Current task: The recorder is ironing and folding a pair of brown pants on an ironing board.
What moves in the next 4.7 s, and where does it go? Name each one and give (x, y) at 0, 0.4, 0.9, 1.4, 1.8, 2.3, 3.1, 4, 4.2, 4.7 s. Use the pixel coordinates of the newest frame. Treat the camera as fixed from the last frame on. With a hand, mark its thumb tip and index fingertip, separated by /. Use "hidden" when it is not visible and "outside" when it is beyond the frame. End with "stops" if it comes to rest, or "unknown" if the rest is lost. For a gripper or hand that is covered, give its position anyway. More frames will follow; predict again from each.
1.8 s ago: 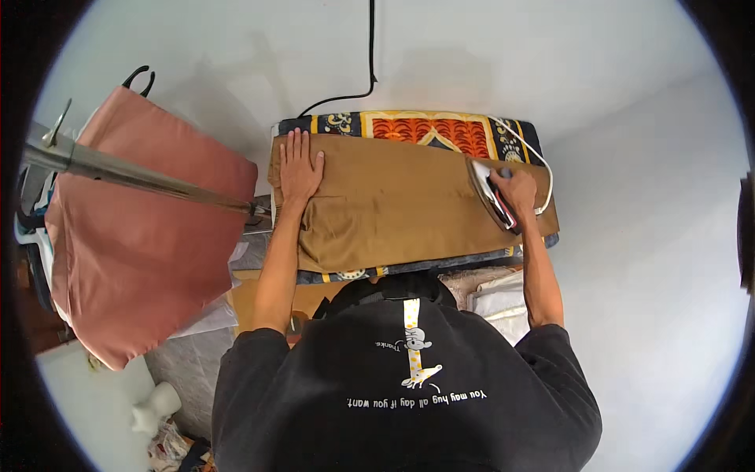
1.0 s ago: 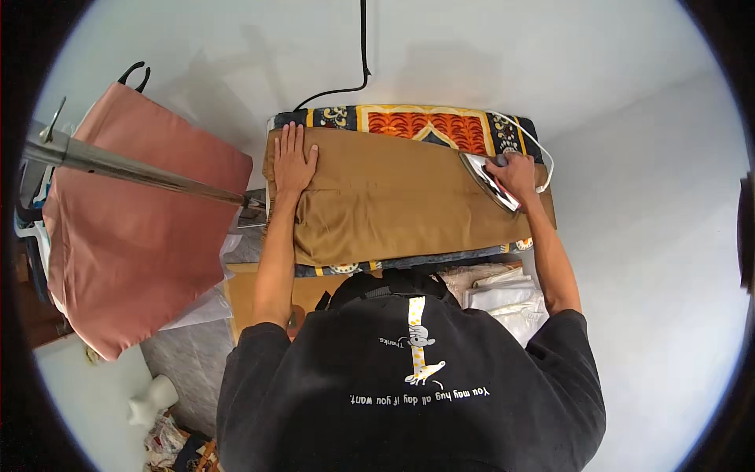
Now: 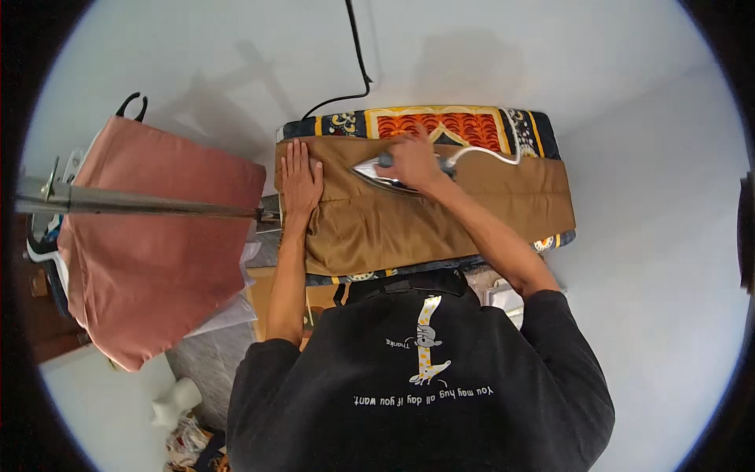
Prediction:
clothes iron: (399, 172) (441, 168) (409, 170) (485, 196) (425, 238) (425, 229) (485, 228) (481, 198) (480, 188) (489, 185)
left hand: (318, 164)/(301, 143) (319, 163)/(302, 142) (318, 162)/(301, 142) (322, 159)/(305, 138) (316, 159)/(301, 139) (330, 232)/(312, 209) (366, 192)/(351, 173) (405, 228)/(393, 196) (404, 194)/(387, 166) (401, 194)/(384, 167)
right hand: (381, 166)/(398, 154) (423, 156)/(440, 153) (395, 157)/(414, 151) (478, 188)/(493, 183) (409, 253)/(424, 236) (412, 226)/(429, 216) (473, 224)/(486, 214) (464, 190)/(479, 184) (467, 174)/(482, 173) (476, 176)/(492, 172)

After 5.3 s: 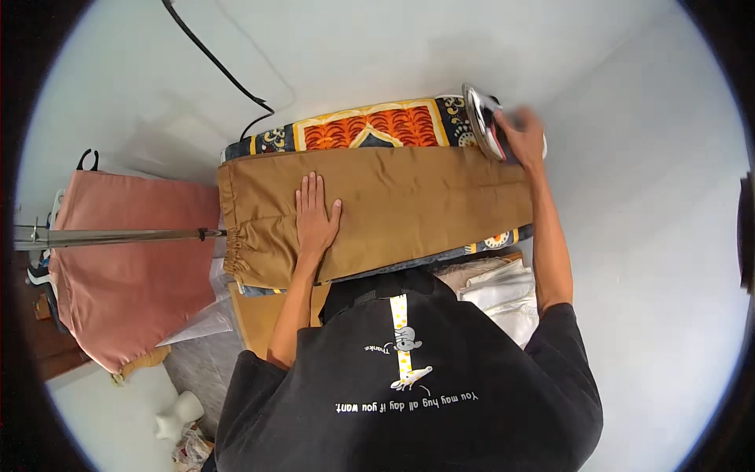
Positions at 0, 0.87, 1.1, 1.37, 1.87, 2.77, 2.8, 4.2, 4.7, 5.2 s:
clothes iron: (488, 123) (472, 106) (472, 106) (472, 106) (472, 106) (472, 106) (472, 106) (358, 204) (345, 186) (357, 237)
brown pants: (370, 211) (370, 211) (370, 211) (370, 211) (380, 201) (340, 214) (341, 214) (317, 210) stops
left hand: (338, 201)/(319, 176) (420, 159)/(415, 143) (433, 149)/(427, 145) (437, 144)/(427, 141) (437, 127)/(434, 125) (340, 208)/(330, 184) (341, 208)/(331, 185) (339, 241)/(311, 216) (346, 241)/(314, 216) (311, 189)/(327, 176)
right hand: (497, 115)/(512, 122) (495, 220)/(489, 227) (479, 232)/(473, 232) (480, 234)/(477, 236) (496, 224)/(494, 236) (441, 187)/(458, 193) (440, 185)/(457, 192) (346, 196)/(363, 183) (322, 172)/(346, 165) (343, 242)/(357, 223)

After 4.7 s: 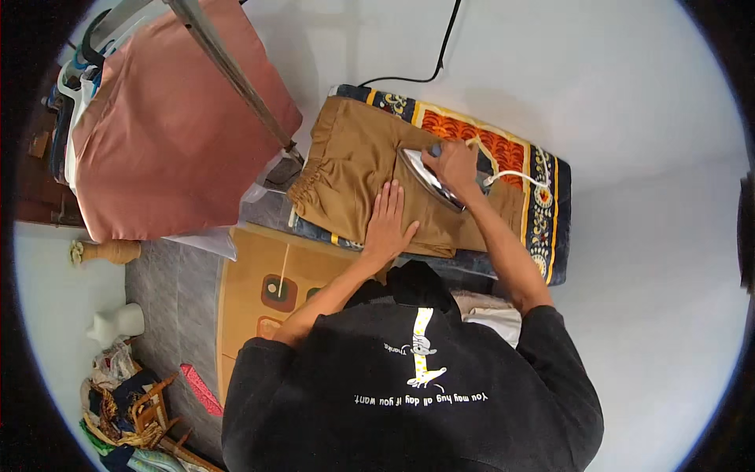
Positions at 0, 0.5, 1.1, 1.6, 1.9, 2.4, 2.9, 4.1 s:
clothes iron: (439, 175) (433, 222) (485, 216) (486, 209) (489, 215) (502, 219) (518, 219) (494, 224)
left hand: (417, 222)/(400, 187) (418, 162)/(428, 159) (440, 191)/(435, 163) (456, 217)/(452, 179) (457, 218)/(453, 181) (458, 217)/(454, 180) (457, 219)/(453, 181) (451, 207)/(446, 172)
right hand: (427, 154)/(447, 158) (420, 221)/(437, 211) (483, 194)/(502, 206) (484, 181)/(500, 197) (489, 188)/(504, 203) (503, 194)/(521, 207) (519, 194)/(532, 208) (490, 210)/(505, 208)

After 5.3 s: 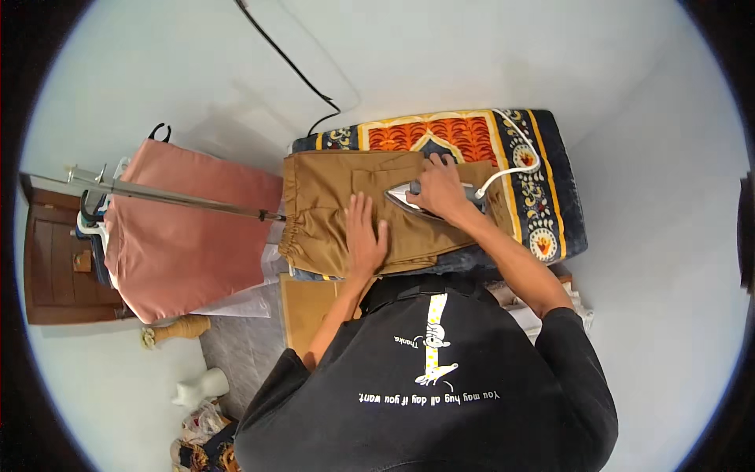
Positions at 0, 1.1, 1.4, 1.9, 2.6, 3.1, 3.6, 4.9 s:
clothes iron: (428, 197) (476, 224) (470, 207) (546, 141) stops
brown pants: (385, 212) (385, 212) (385, 212) (385, 212) (384, 210) (403, 208) (422, 203) (435, 206)
left hand: (385, 222)/(370, 198) (400, 207)/(391, 181) (401, 207)/(393, 182) (396, 205)/(388, 181) (298, 170)/(295, 152) (312, 162)/(311, 144) (314, 155)/(311, 146) (288, 263)/(286, 257)
right hand: (411, 196)/(428, 183) (464, 218)/(480, 210) (463, 196)/(481, 189) (549, 128)/(566, 140) (477, 148)/(484, 137) (535, 195)/(546, 188) (643, 217)/(639, 219) (613, 243)/(613, 233)

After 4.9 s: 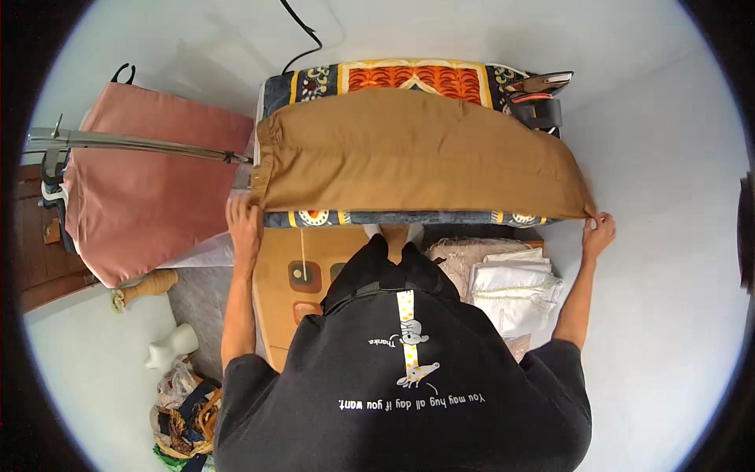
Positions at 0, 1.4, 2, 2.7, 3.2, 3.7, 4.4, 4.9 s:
brown pants: (413, 156) (383, 152) (387, 147) (410, 160) (410, 160) (412, 161) (394, 156) (385, 153)
left hand: (255, 209)/(253, 203) (284, 219)/(279, 213) (278, 218)/(274, 212) (361, 191)/(362, 166) (393, 200)/(395, 166) (427, 189)/(427, 171) (452, 179)/(437, 176) (418, 181)/(405, 163)
right hand: (592, 219)/(593, 209) (275, 80)/(286, 74) (282, 104)/(292, 94) (459, 184)/(470, 161) (577, 211)/(553, 218) (557, 193)/(564, 183) (530, 176)/(533, 182) (516, 168)/(524, 174)

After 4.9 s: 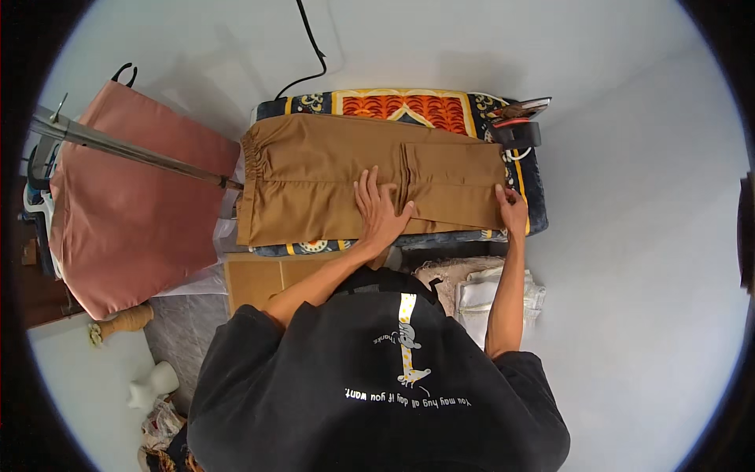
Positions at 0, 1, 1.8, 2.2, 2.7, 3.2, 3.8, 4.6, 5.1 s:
clothes iron: (518, 123) (518, 123) (518, 123) (518, 123) (518, 123) (518, 123) (488, 114) (394, 154) (436, 228)
brown pants: (368, 179) (334, 174) (322, 180) (318, 182) (355, 165) (387, 175) stops
left hand: (409, 204)/(396, 188) (257, 210)/(259, 205) (264, 223)/(268, 236) (264, 220)/(250, 232) (279, 219)/(258, 206) (349, 138)/(329, 117) (377, 227)/(377, 197) (353, 203)/(357, 184) (388, 150)/(390, 128)
right hand: (496, 186)/(502, 191) (282, 167)/(293, 163) (294, 131)/(309, 110) (274, 152)/(270, 136) (420, 146)/(420, 96) (485, 135)/(501, 133) (482, 118)/(506, 127) (372, 146)/(397, 141) (425, 244)/(437, 227)

